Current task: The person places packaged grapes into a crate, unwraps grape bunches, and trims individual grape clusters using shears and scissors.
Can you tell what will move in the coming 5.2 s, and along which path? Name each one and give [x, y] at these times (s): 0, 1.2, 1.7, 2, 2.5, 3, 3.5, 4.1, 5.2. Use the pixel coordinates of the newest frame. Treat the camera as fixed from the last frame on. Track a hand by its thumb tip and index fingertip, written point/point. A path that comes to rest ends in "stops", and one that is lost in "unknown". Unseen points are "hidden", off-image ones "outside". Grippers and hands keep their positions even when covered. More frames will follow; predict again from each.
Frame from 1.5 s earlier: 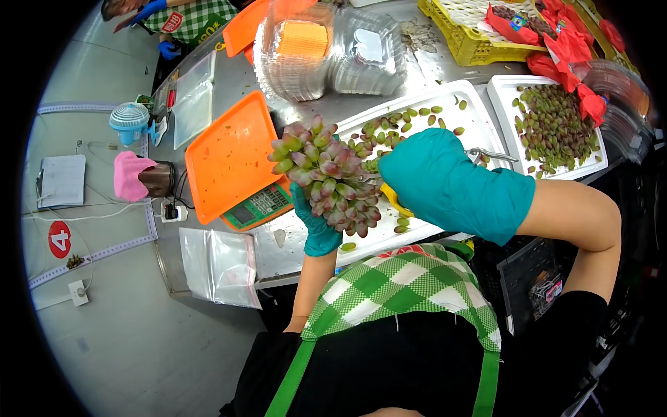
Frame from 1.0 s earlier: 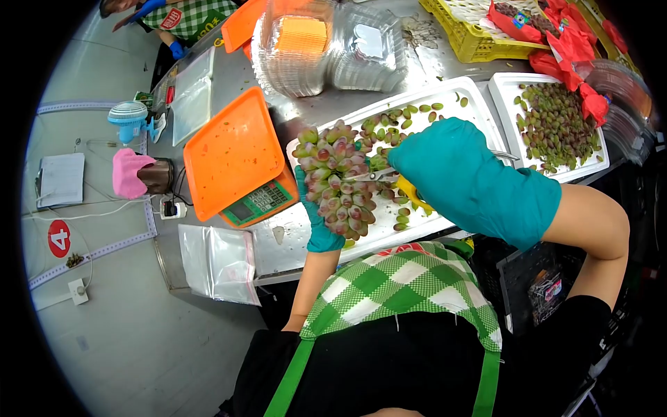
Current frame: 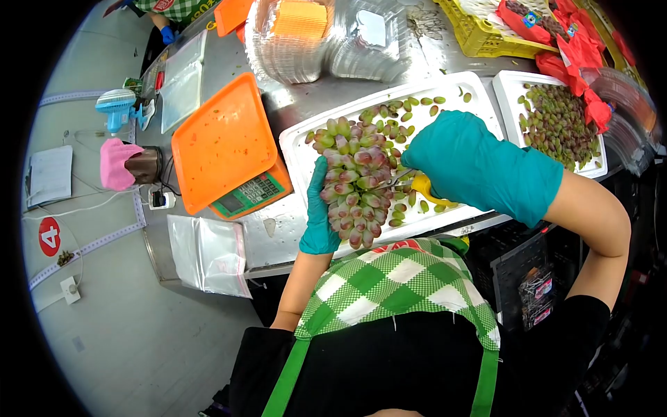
large red-green grape bunch: [355, 179] [351, 180] [343, 178] [338, 176] [342, 179] [359, 164] [357, 184] [325, 171] [321, 173]
yellow and teal handled scissors: [414, 178] [398, 194] [408, 192] [414, 199] [402, 187] [369, 218] [370, 158] [414, 205] [404, 203]
left hand: [322, 161]/[352, 148] [315, 163]/[344, 146] [306, 161]/[337, 139] [299, 161]/[328, 138] [309, 162]/[353, 150] [332, 155]/[360, 143] [326, 152]/[352, 134] [284, 168]/[308, 138] [278, 173]/[303, 138]
right hand: [440, 177]/[433, 165] [429, 189]/[431, 187] [435, 192]/[435, 184] [443, 206]/[428, 186] [429, 182]/[393, 150] [382, 207]/[359, 205] [366, 171]/[360, 146] [434, 206]/[424, 181] [426, 210]/[415, 188]

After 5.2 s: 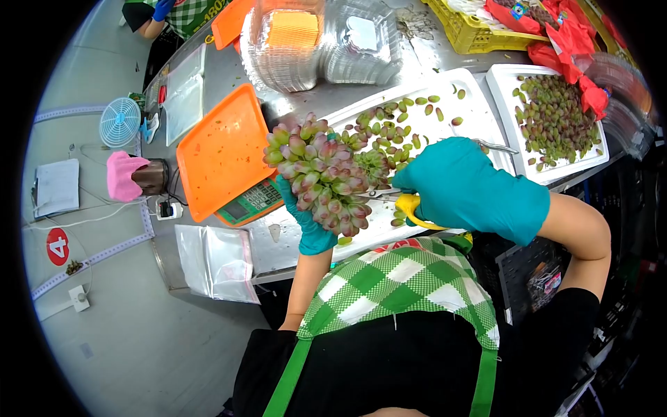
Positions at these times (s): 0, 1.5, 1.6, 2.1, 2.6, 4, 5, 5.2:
large red-green grape bunch: [319, 174] [321, 174] [322, 174] [312, 177] [331, 173] [344, 178] [318, 177] [317, 170]
yellow and teal handled scissors: [398, 197] [386, 186] [385, 187] [427, 156] [436, 169] [440, 168] [429, 169] [432, 167]
left hand: [277, 176]/[301, 142] [280, 168]/[310, 139] [279, 171]/[313, 142] [275, 176]/[298, 144] [293, 171]/[322, 146] [308, 174]/[333, 153] [288, 175]/[309, 150] [293, 167]/[308, 145]
right hand: [420, 203]/[409, 183] [416, 183]/[419, 178] [414, 185]/[416, 179] [434, 171]/[426, 130] [453, 191]/[448, 170] [467, 319]/[468, 317] [441, 183]/[441, 157] [438, 183]/[440, 158]

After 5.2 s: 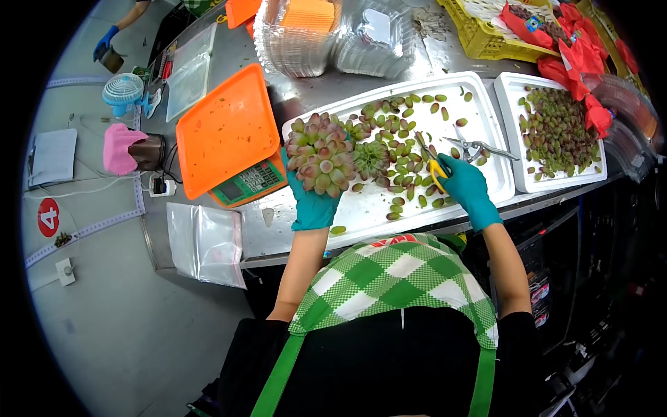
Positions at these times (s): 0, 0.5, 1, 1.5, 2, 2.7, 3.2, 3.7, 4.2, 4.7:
large red-green grape bunch: [320, 154] [334, 144] [334, 152] [351, 159] [334, 165] [352, 167] [361, 173] stops
yellow and teal handled scissors: [434, 164] [404, 165] [407, 150] [389, 143] [428, 143] [415, 157] [417, 162] [454, 146] [427, 167] [431, 166]
left hand: [296, 148]/[314, 128] [280, 139]/[308, 105] [283, 151]/[317, 116] [315, 164]/[332, 130] [309, 152]/[343, 107] [312, 138]/[351, 116] [324, 149]/[357, 132] [330, 154]/[361, 141] [331, 158]/[358, 143] [332, 159]/[357, 146]
right hand: [438, 181]/[442, 156] [384, 198]/[391, 139] [385, 179]/[401, 122] [379, 155]/[388, 100] [402, 175]/[413, 111] [424, 178]/[415, 116] [430, 186]/[414, 134] [444, 167]/[448, 121] [454, 178]/[427, 131] [467, 160]/[427, 123]

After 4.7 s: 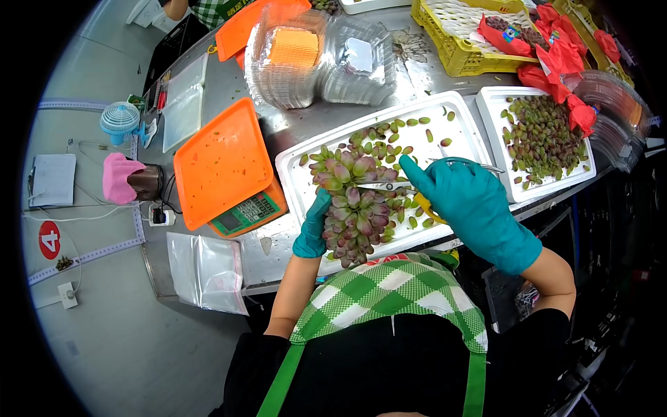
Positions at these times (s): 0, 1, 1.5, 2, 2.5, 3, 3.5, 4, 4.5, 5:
large red-green grape bunch: [353, 204] [345, 186] [339, 153] [320, 171] [343, 170] [347, 175] [331, 173] [337, 169] [337, 170] [345, 168]
yellow and teal handled scissors: [411, 193] [409, 176] [397, 156] [379, 177] [390, 174] [394, 172] [397, 180] [401, 180] [392, 183] [400, 167]
left hand: [323, 190]/[346, 175] [319, 163]/[342, 138] [278, 158]/[318, 127] [276, 172]/[315, 136] [304, 169]/[334, 143] [308, 173]/[334, 150] [300, 180]/[329, 153] [301, 168]/[319, 141] [305, 169]/[322, 144] [309, 170]/[330, 146]
right hand: [447, 182]/[406, 153] [396, 193]/[390, 166] [375, 178]/[382, 134] [368, 201]/[371, 155] [376, 193]/[383, 158] [377, 189]/[383, 159] [383, 200]/[387, 163] [385, 204]/[395, 160] [379, 201]/[389, 154] [382, 185]/[387, 149]

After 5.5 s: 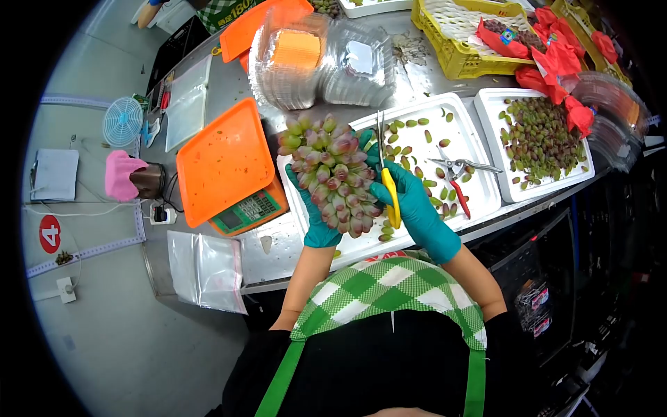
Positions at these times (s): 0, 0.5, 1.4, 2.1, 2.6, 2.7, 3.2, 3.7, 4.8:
large red-green grape bunch: [333, 173] [335, 184] hidden [347, 189] [353, 191] [354, 191] stops
yellow and teal handled scissors: [385, 171] [406, 181] [390, 190] [397, 189] [405, 194] [405, 193] [411, 196] [407, 200] [405, 190]
left hand: [290, 165]/[340, 134] [294, 167]/[326, 147] unknown
right hand: [370, 188]/[371, 160] [437, 184]/[395, 152] [426, 184]/[415, 172] [423, 193]/[392, 161] [430, 203]/[402, 177] [431, 204]/[402, 179] [434, 204]/[412, 182] [425, 206]/[406, 182] [427, 200]/[396, 171]

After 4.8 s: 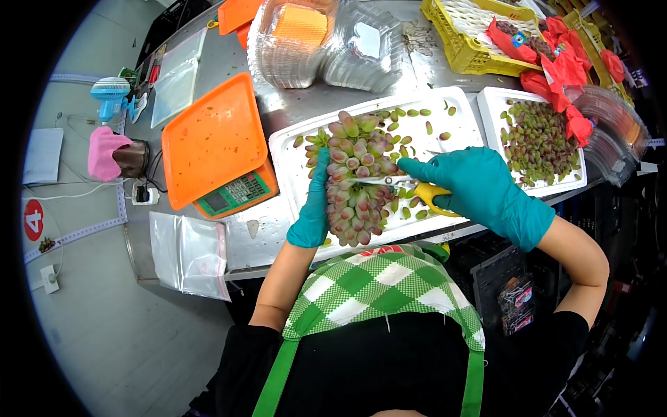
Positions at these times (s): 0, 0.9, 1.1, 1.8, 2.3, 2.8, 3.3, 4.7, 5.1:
large red-green grape bunch: [360, 177] [370, 158] [353, 170] [325, 152] [332, 157] [318, 152] [305, 149] [307, 153] [314, 156]
yellow and teal handled scissors: [414, 185] [408, 147] [396, 154] [365, 194] [368, 169] [398, 215] [387, 213] [405, 193] [395, 215]
left hand: [322, 151]/[354, 148] [318, 147]/[334, 129] [302, 166]/[353, 145] [290, 160]/[320, 137] [300, 157]/[329, 135] [282, 159]/[304, 133] [274, 169]/[295, 137] [262, 170]/[286, 130] [276, 162]/[302, 130]
right hand: [434, 196]/[406, 163] [400, 155]/[382, 143] [381, 168]/[381, 143] [358, 205]/[361, 158] [366, 181]/[367, 148] [404, 241]/[386, 216] [388, 233]/[382, 230] [403, 222]/[421, 206] [406, 242]/[402, 211]

